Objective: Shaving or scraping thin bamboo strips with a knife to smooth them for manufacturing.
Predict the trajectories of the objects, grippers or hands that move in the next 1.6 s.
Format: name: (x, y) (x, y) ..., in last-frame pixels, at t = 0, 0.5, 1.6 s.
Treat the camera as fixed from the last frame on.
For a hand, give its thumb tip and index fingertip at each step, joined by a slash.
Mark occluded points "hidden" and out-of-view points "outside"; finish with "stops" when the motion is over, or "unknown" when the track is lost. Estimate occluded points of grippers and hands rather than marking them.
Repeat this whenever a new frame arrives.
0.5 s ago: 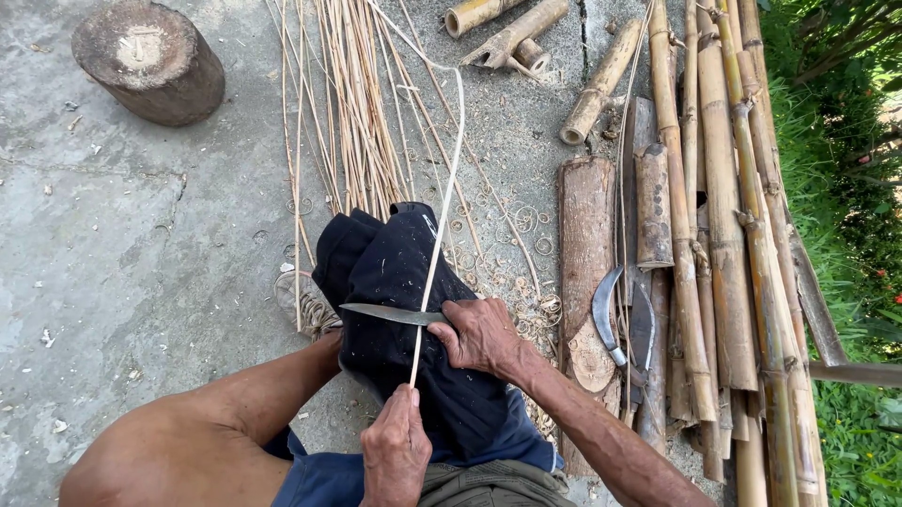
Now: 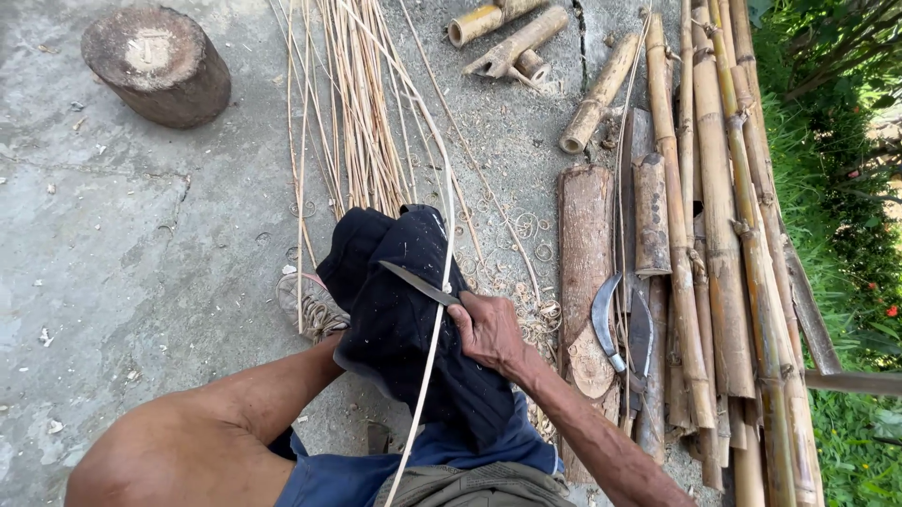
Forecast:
long pale bamboo strip: hidden (418, 218) (370, 184)
straight pointed knife: (431, 292) (500, 293) (518, 283)
right hand: (454, 303)/(465, 315) (492, 317)/(492, 311) (496, 308)/(486, 309)

